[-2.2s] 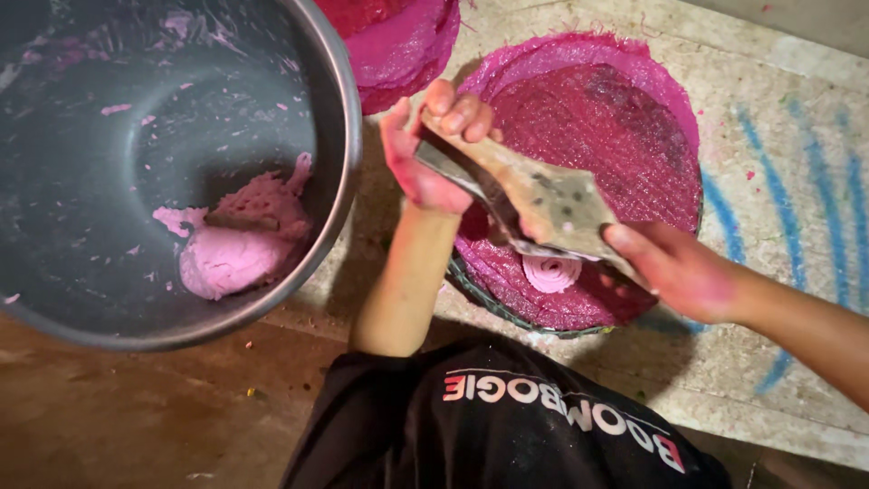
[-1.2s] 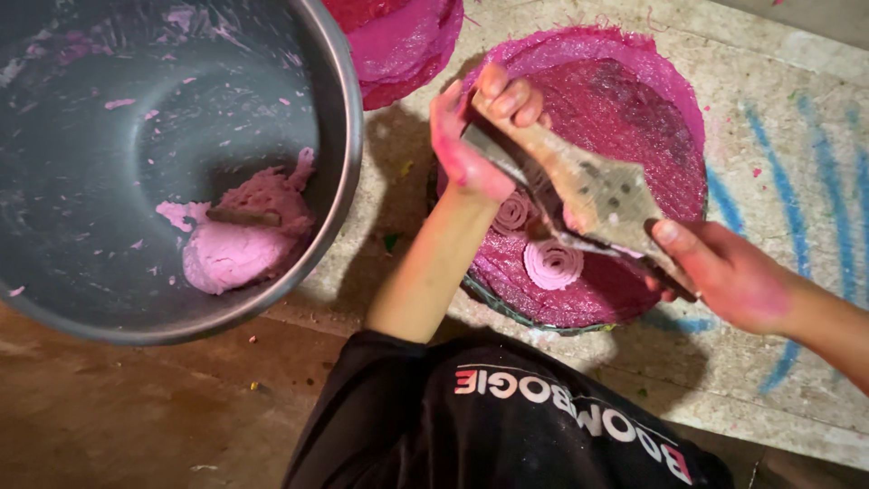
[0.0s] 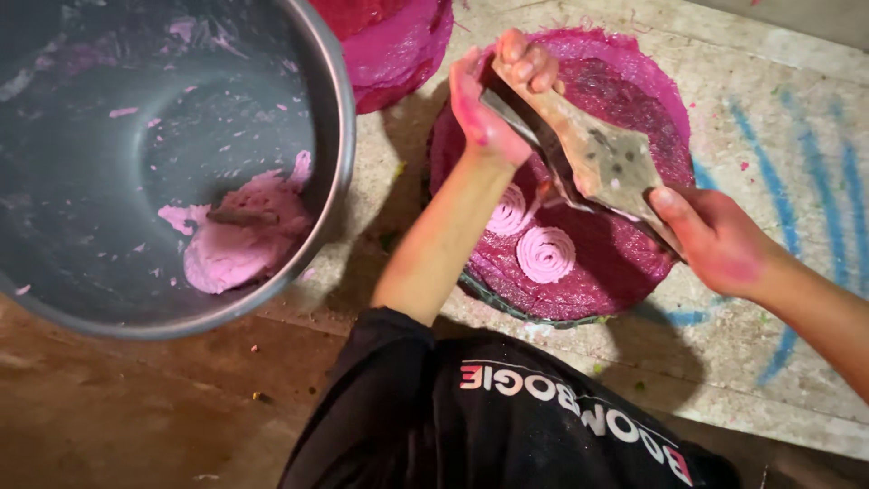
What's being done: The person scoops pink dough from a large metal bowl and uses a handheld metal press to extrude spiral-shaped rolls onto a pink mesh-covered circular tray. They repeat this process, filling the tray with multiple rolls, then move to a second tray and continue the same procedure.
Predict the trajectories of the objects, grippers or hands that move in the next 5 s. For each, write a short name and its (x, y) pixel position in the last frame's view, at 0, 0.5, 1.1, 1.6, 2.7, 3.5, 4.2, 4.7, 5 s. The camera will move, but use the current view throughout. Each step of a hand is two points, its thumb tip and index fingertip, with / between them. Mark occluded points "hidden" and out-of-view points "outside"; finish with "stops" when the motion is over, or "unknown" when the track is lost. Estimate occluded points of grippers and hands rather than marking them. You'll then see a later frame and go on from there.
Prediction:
wooden dough press with orange nozzle: (600, 163) (604, 163) (668, 171) (722, 199) (580, 197) (514, 172) (532, 149) (545, 140) (511, 166)
left hand: (474, 48)/(509, 63) (524, 174)/(538, 152) (498, 180)/(506, 155) (493, 200)/(511, 181) (447, 132)/(480, 102) (382, 84)/(421, 117) (359, 45)/(409, 82) (376, 32)/(422, 69) (345, 64)/(392, 98)
right hand: (658, 198)/(651, 234) (662, 202)/(638, 200) (713, 233)/(654, 235) (765, 274)/(689, 248) (647, 221)/(611, 264) (569, 196)/(558, 192) (600, 175)/(593, 179) (605, 169)/(601, 184) (572, 190)/(557, 186)

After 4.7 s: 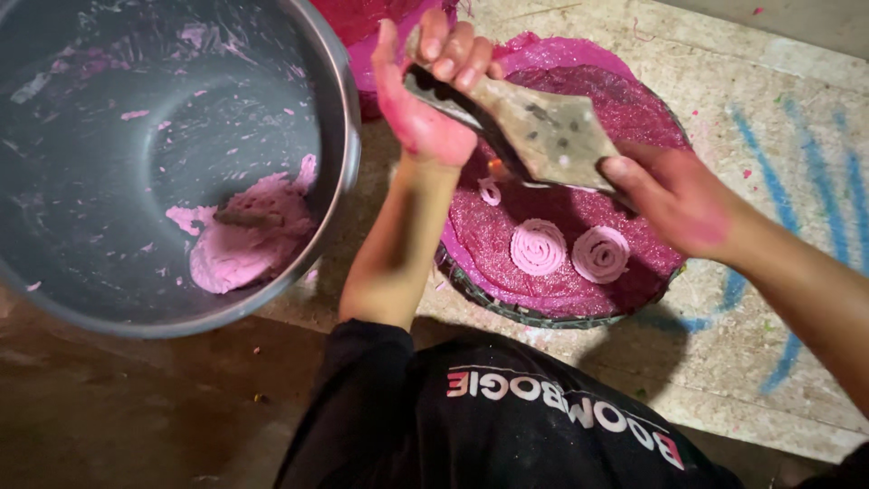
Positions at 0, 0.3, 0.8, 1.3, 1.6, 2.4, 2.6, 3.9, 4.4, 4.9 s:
wooden dough press with orange nozzle: (546, 136) (512, 162) (560, 152) (502, 146) (564, 167) (701, 174) (606, 161) (551, 173) (529, 198) (520, 160)
left hand: (381, 27)/(425, 64) (351, 59)/(396, 92) (436, 54)/(463, 84) (365, 47)/(406, 75) (456, 123)/(490, 136) (296, 198)/(268, 152) (419, 133)/(432, 82) (434, 94)/(457, 119) (411, 110)/(437, 137) (402, 71)/(428, 102)
right hand: (606, 166)/(602, 183) (573, 186)/(558, 184) (614, 173)/(610, 193) (554, 164)/(547, 167) (625, 194)/(605, 196) (744, 233)/(668, 238) (661, 196)/(619, 232) (597, 189)/(597, 199) (582, 210)/(585, 230) (567, 181)/(562, 177)

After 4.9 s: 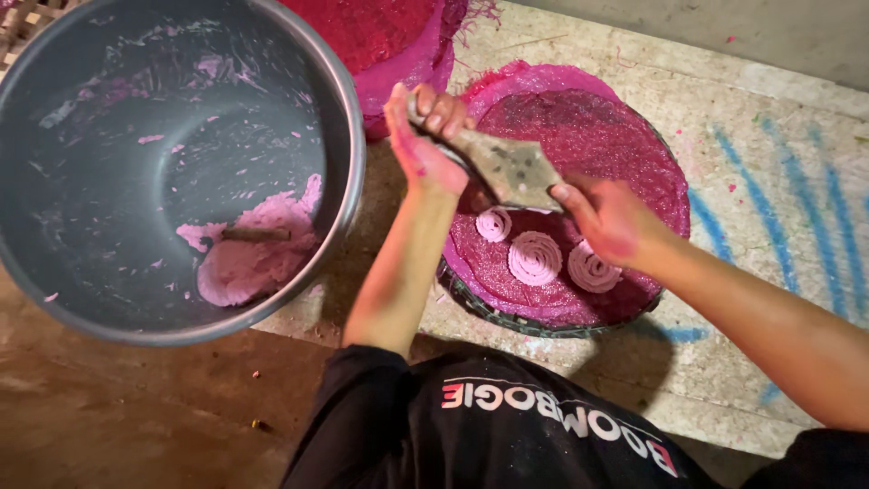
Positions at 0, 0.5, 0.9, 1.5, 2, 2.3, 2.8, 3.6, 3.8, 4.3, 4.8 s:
wooden dough press with orange nozzle: (511, 171) (547, 192) (519, 157) (525, 220) (577, 168) (616, 182) (604, 210) (596, 154) (611, 147) (709, 200) (733, 229)
left hand: (395, 89)/(421, 117) (434, 113)/(453, 140) (408, 77)/(431, 104) (419, 135)/(438, 165) (485, 71)/(499, 103) (510, 68)/(531, 103) (451, 158)/(495, 135) (527, 188)/(538, 162) (517, 192)/(523, 167) (497, 202)/(519, 183) (476, 189)/(500, 158)
right hand: (557, 191)/(553, 188) (597, 205)/(613, 235) (562, 174)/(567, 183) (577, 231)/(584, 261) (635, 193)/(634, 216) (681, 209)/(676, 242) (675, 230)/(663, 267) (646, 180)/(644, 208) (653, 181)/(647, 210) (749, 265)/(688, 249) (765, 297)/(701, 284)

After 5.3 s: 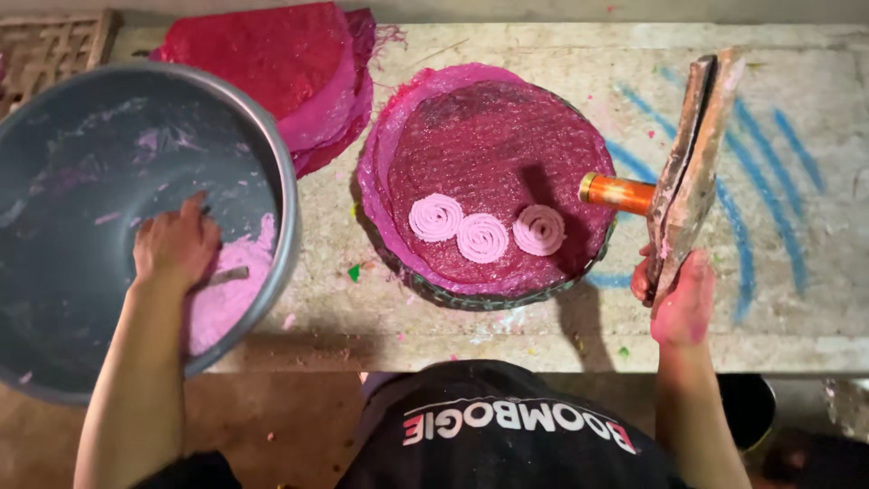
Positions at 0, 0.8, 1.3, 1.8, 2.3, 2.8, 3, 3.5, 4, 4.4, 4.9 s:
wooden dough press with orange nozzle: (676, 197) outside outside outside outside outside outside outside outside outside outside
thin flat spatula stick: (221, 277) (221, 277) (229, 277) (237, 276) (246, 295) (255, 314) (292, 304) (126, 281) (56, 263) (98, 233) (104, 261)
left hand: (223, 229)/(212, 204) outside outside outside outside outside outside outside outside outside outside
right hand: (704, 253)/(646, 251) outside outside (129, 294)/(117, 269) (156, 286)/(165, 266) (164, 356)/(162, 349) (188, 340)/(195, 328) outside outside (25, 307)/(1, 276) outside

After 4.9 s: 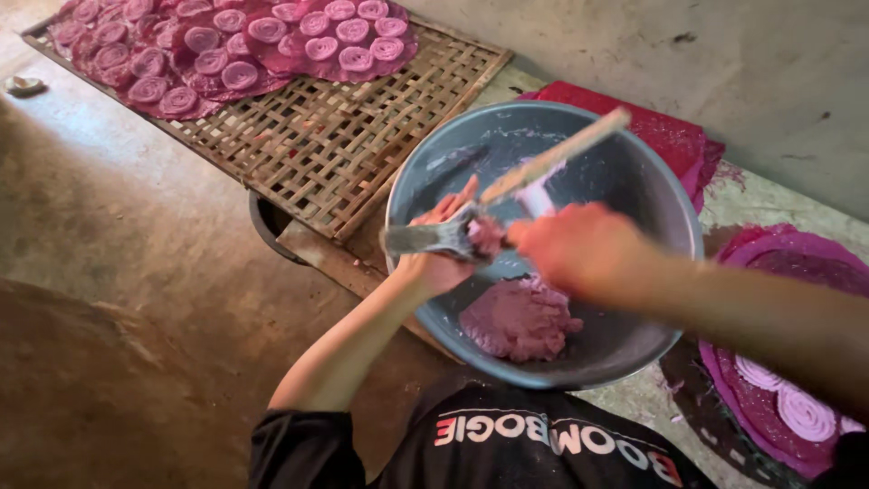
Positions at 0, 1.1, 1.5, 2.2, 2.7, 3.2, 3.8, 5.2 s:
wooden dough press with orange nozzle: (482, 224) (452, 174) (453, 175) (694, 408) (809, 405) outside (859, 335) (800, 275)
round tray covered with pink mesh: (790, 353) (790, 353) (790, 353) (790, 353) (790, 353) (757, 332) (769, 330) (769, 330)
thin flat spatula stick: (505, 240) (497, 217) (514, 293) (493, 263) stops
left hand: (472, 217)/(478, 187) (457, 197)/(441, 161) (461, 215)/(464, 188) (658, 414)/(682, 378) (737, 357)/(742, 317) (661, 283)/(646, 257) (781, 206)/(847, 203) (718, 174)/(752, 181)
right hand: (541, 253)/(534, 245) (529, 256)/(524, 224) (570, 288)/(554, 252) (766, 456)/(835, 422) outside/(793, 454) outside outside/(833, 411) (852, 321)/(805, 351)

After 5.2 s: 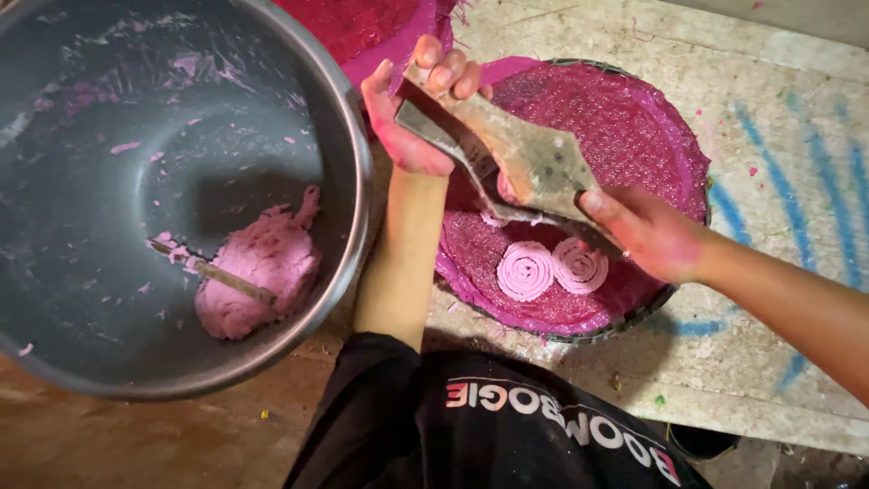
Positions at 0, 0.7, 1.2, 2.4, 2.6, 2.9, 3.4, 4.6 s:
wooden dough press with orange nozzle: (527, 166) (530, 158) (578, 177) (522, 145) (568, 143) (646, 178) (710, 241) (732, 238)
left hand: (385, 69)/(422, 68) (390, 51)/(433, 49) (444, 73)/(485, 68) (457, 195)/(445, 154) (454, 220)/(455, 192) (488, 230)/(490, 207) (510, 232)/(496, 197) (235, 211)/(244, 203)
right hand: (593, 198)/(575, 230) (592, 187)/(574, 218) (647, 198)/(632, 236) (582, 182)/(563, 208) (622, 184)/(576, 199) (700, 246)/(625, 225) (747, 322)/(659, 275) (771, 313)/(708, 273)

